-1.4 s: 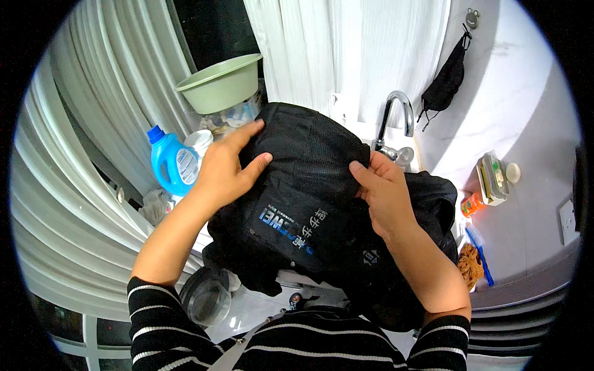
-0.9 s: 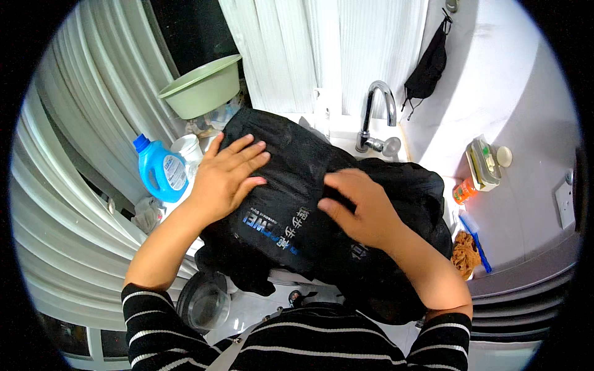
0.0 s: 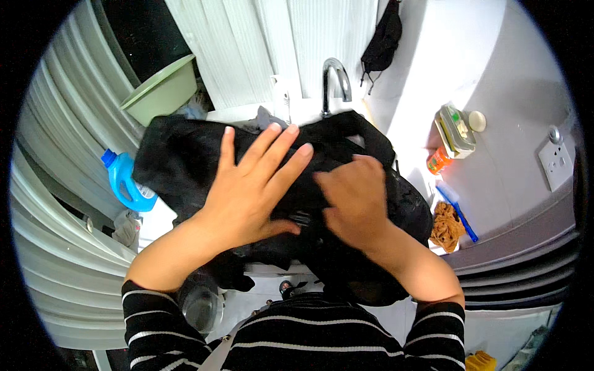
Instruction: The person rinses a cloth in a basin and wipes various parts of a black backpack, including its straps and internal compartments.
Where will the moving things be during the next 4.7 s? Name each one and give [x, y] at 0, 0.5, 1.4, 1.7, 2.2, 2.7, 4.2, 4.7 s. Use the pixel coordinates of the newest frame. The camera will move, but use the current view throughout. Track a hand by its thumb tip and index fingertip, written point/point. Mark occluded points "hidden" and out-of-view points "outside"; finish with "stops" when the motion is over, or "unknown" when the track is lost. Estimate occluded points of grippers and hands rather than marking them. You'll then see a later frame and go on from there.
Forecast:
large black backpack with blue and white lettering: [246, 185] [207, 111] [281, 192] [265, 152] [352, 229] [342, 265] [338, 242] [305, 256]
small black backpack with white label: [381, 209] [357, 213] [352, 269] [344, 228] [325, 337] outside [301, 265] [263, 286]
left hand: [287, 222]/[308, 151] [109, 88]/[100, 65] [250, 187]/[256, 166] [224, 132]/[215, 119] [379, 188]/[395, 159] [383, 242]/[377, 212] outside [149, 75]/[167, 88]
right hand: [326, 201]/[320, 178] [399, 227]/[414, 191] [357, 278]/[355, 249] [378, 258]/[377, 243] [407, 343]/[412, 327] outside unknown

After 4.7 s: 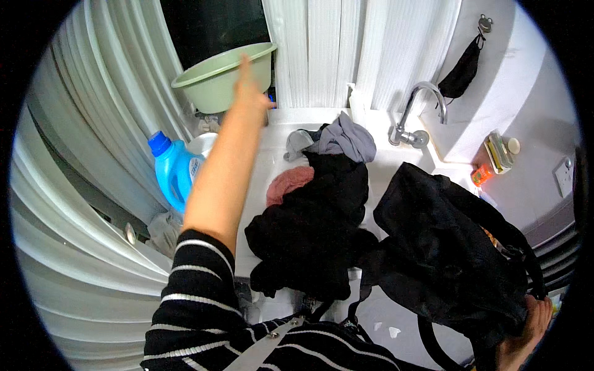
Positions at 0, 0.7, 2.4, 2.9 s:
large black backpack with blue and white lettering: [455, 246] [450, 240] outside [515, 361]
small black backpack with white label: [413, 283] [414, 279] outside [498, 368]
light green plastic basin: [225, 79] [221, 65] [457, 363] [490, 327]
left hand: [246, 51]/[248, 74] [213, 83]/[214, 90] [448, 356]/[450, 340] [487, 339]/[482, 349]

